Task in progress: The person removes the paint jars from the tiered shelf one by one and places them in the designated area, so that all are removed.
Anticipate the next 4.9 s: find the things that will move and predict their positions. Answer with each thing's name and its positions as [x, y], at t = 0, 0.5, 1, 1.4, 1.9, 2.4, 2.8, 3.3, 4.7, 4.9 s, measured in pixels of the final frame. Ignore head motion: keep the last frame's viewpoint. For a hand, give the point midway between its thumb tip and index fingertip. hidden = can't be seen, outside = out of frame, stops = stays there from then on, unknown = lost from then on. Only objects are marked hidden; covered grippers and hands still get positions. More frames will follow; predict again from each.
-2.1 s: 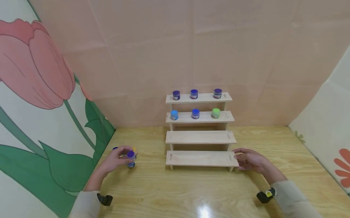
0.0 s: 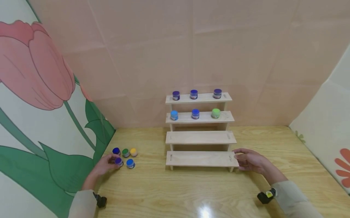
light blue paint jar: [174, 115] [174, 115] [174, 115] [174, 115] [174, 115] [174, 115] [174, 115] [163, 117] [124, 145] [121, 146]
left hand: [126, 162] [131, 151] [154, 134] [167, 123] [175, 114] [180, 114] [181, 113] [170, 117] [131, 143] [128, 145]

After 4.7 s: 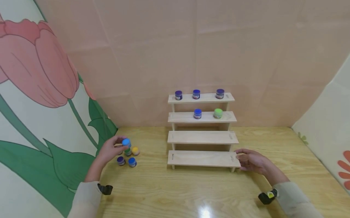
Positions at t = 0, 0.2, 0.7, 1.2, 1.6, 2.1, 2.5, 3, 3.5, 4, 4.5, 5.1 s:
light blue paint jar: [126, 144] [123, 145] [114, 150] [111, 156] [111, 160] stops
left hand: [134, 142] [130, 144] [121, 149] [118, 155] [118, 159] [118, 159] [119, 151] [144, 132] [166, 121] [181, 113] [195, 110] [203, 111]

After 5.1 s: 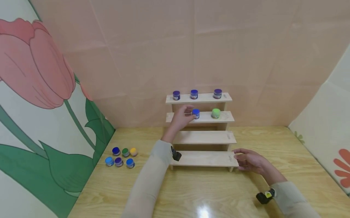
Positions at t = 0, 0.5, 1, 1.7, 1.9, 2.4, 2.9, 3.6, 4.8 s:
royal blue paint jar: [196, 114] [196, 113] [191, 114] [167, 126] [160, 130] [147, 142] [133, 157] [126, 169] [126, 175]
left hand: [201, 111] [204, 111] [200, 113] [175, 125] [169, 129] [155, 141] [140, 156] [134, 168] [135, 162]

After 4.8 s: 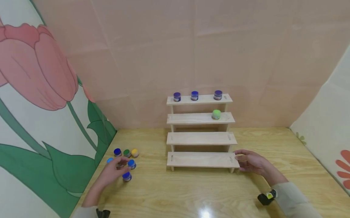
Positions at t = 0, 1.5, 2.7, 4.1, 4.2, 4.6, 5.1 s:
light green paint jar: [217, 114] [217, 114] [217, 114] [216, 113] [216, 114] [207, 117] [191, 125]
left hand: [136, 164] [192, 125] [221, 111] [225, 113] [225, 113] [217, 117] [201, 125]

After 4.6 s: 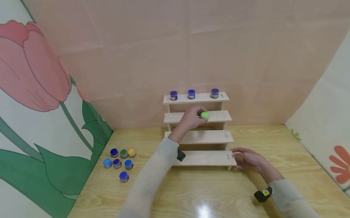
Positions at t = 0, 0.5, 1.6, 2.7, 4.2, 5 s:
light green paint jar: [205, 116] [188, 124] [149, 144] [115, 166] [112, 175] [111, 175]
left hand: [214, 116] [198, 124] [158, 143] [124, 164] [120, 174] [143, 139]

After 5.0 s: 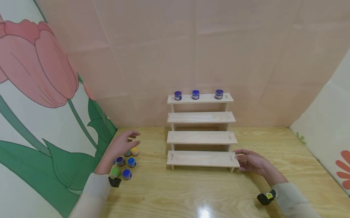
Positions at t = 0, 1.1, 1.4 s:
left hand: [146, 138] [178, 96] [184, 92]

